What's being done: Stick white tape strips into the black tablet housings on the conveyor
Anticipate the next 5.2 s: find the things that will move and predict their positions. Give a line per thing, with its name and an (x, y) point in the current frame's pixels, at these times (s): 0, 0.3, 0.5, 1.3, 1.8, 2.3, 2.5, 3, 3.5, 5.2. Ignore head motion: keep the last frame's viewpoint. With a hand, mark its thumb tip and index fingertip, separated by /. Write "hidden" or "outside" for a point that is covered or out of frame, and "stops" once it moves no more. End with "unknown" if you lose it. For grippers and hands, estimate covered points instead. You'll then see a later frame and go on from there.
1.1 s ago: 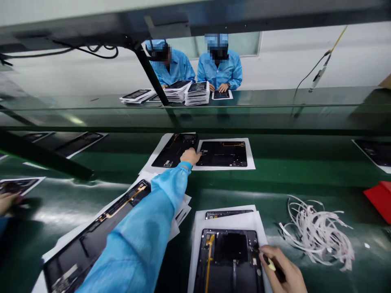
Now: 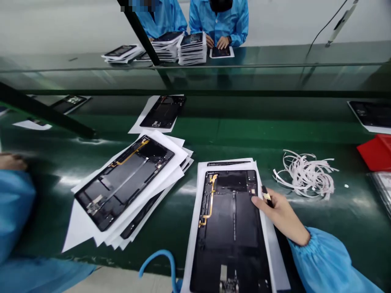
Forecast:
black tablet housing on white sheet: (231, 232) (232, 221) stops
black tweezers with yellowish tape: (267, 196) (297, 193) (285, 201) (280, 204) (276, 201) (283, 194) (294, 188) (239, 193) outside (337, 199)
thin gray ribbon cable: (235, 218) (235, 225) (235, 225) (235, 225) (235, 225) (235, 225) (235, 225) (234, 221) (231, 251) hidden
white tape backing strip: hidden hidden hidden hidden hidden hidden hidden hidden (231, 251) (320, 180)
right hand: (253, 196)/(253, 199) (282, 188)/(270, 188) (275, 194)/(264, 198) (263, 198)/(261, 199) (257, 198)/(257, 198) (269, 191)/(268, 194) (285, 182)/(272, 180) (237, 199)/(236, 199) (244, 290)/(230, 272) (317, 197)/(314, 182)

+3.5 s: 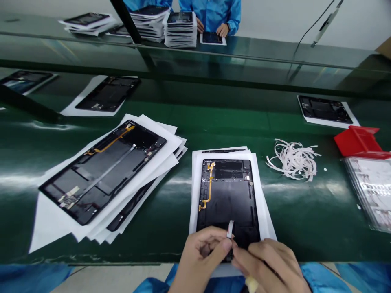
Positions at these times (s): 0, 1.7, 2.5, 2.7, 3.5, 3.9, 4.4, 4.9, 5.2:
black tweezers with yellowish tape: (250, 282) (322, 177) (247, 181) (247, 181) (244, 185) (245, 182) (242, 184) stops
thin gray ribbon cable: (230, 230) hidden (237, 206) stops
white tape backing strip: (231, 228) (308, 162) hidden hidden hidden hidden hidden hidden hidden
right hand: (246, 257)/(232, 245) (305, 176)/(302, 164) (235, 184)/(232, 184) (235, 184)/(233, 185) (237, 186)/(236, 183) (236, 185)/(238, 183) (237, 184)/(236, 184) stops

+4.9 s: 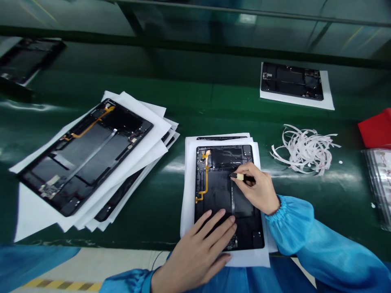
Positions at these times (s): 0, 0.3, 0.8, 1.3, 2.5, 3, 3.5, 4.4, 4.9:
black tablet housing on white sheet: (228, 196) (228, 196) (228, 196) (228, 196) (225, 205) (174, 63) (153, 69) stops
black tablet housing on white sheet: (291, 81) (291, 81) (291, 81) (291, 81) (291, 81) (291, 81) (252, 74) (254, 84) (200, 205)
black tweezers with yellowish tape: (241, 177) (240, 178) (240, 179) (237, 180) (262, 186) (264, 181) (259, 181) (282, 168) (260, 185)
left hand: (231, 253)/(237, 227) (231, 253)/(238, 228) (232, 253)/(238, 228) (235, 252)/(233, 207) (194, 203)/(181, 214) (154, 32)/(146, 30) (219, 78)/(215, 76) (238, 87)/(239, 92) unknown
right hand: (236, 177)/(235, 176) (237, 178)/(233, 177) (238, 178)/(233, 177) (238, 179)/(228, 169) (254, 185)/(257, 188) (258, 178)/(253, 179) (255, 179)/(250, 181) (271, 165)/(263, 165) (243, 188)/(247, 169)

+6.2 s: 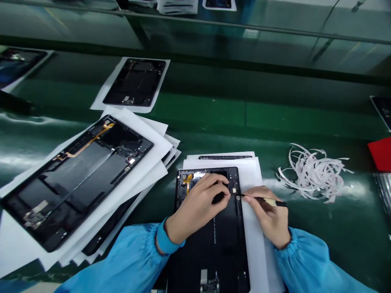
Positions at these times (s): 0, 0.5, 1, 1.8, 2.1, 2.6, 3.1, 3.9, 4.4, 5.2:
black tweezers with yellowish tape: (265, 200) (265, 194) (267, 197) (265, 198) (266, 195) (266, 193) (216, 192) outside (251, 232) (244, 250)
thin gray ribbon cable: (214, 230) (214, 230) (214, 230) (214, 230) (214, 230) (214, 230) (211, 246) outside (215, 283) (213, 254)
white tape backing strip: hidden hidden hidden hidden hidden hidden hidden (220, 279) (234, 239) hidden
left hand: (226, 194)/(229, 197) (227, 194)/(229, 198) (227, 193)/(229, 198) (227, 193)/(229, 198) (228, 192)/(230, 194) (226, 194)/(231, 189) (194, 262)/(200, 257) outside unknown
right hand: (246, 197)/(246, 198) (245, 192)/(246, 194) (247, 192)/(246, 194) (248, 195)/(247, 197) (249, 193)/(250, 194) (261, 189)/(253, 193) (213, 199)/(214, 198) outside/(222, 292) (261, 221)/(247, 216) (225, 235)/(220, 206)

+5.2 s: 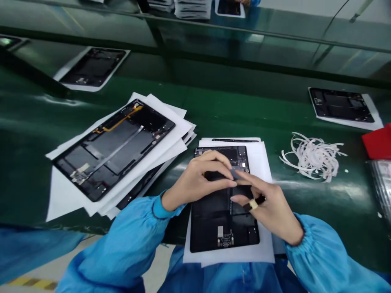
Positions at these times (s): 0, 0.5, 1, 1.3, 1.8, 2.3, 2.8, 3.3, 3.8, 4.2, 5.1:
black tweezers with yellowish tape: (254, 203) (239, 179) (239, 182) (236, 182) (235, 181) (236, 182) (234, 181) (232, 182) (240, 180) (253, 172) (250, 172)
left hand: (239, 180)/(234, 180) (230, 261)/(229, 231) (230, 254)/(232, 233) (230, 251)/(232, 233) (231, 254)/(232, 233) (232, 256)/(233, 233) (232, 255)/(233, 233) (230, 274)/(229, 224) (229, 232)/(229, 193) (225, 201)/(229, 177) (191, 185)/(188, 183)
right hand: (238, 195)/(234, 172) (225, 182)/(226, 181) (236, 181)/(228, 181) (238, 181)/(227, 180) (237, 180)/(227, 180) (240, 181)/(229, 179) (239, 181)/(228, 179) (237, 181)/(226, 180) (241, 174)/(233, 163) (250, 164)/(246, 158) (248, 164)/(244, 154)

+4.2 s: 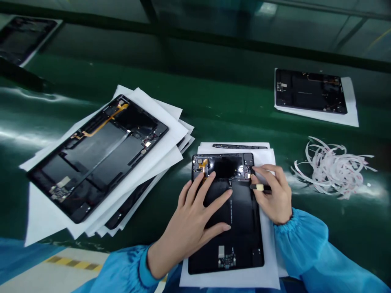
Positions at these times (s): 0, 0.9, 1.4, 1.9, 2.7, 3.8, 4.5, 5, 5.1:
black tablet housing on white sheet: (225, 212) (227, 211) (219, 209) (208, 64) (182, 64) stops
black tablet housing on white sheet: (310, 91) (310, 91) (310, 91) (310, 91) (298, 82) hidden (231, 218) stops
black tweezers with yellowish tape: (260, 187) (256, 185) (277, 182) (278, 173) (275, 173) (347, 210) (290, 197) stops
thin gray ribbon cable: (231, 213) (230, 211) (230, 203) hidden hidden hidden hidden hidden hidden
left hand: (226, 218)/(232, 191) (188, 200)/(185, 196) (193, 220)/(184, 205) (182, 39)/(175, 37) (253, 78)/(248, 79) unknown
right hand: (256, 177)/(252, 169) (254, 176)/(250, 164) (273, 171)/(270, 158) (281, 164)/(275, 154) (278, 166)/(269, 157) (322, 194)/(300, 185) (269, 191)/(269, 193) stops

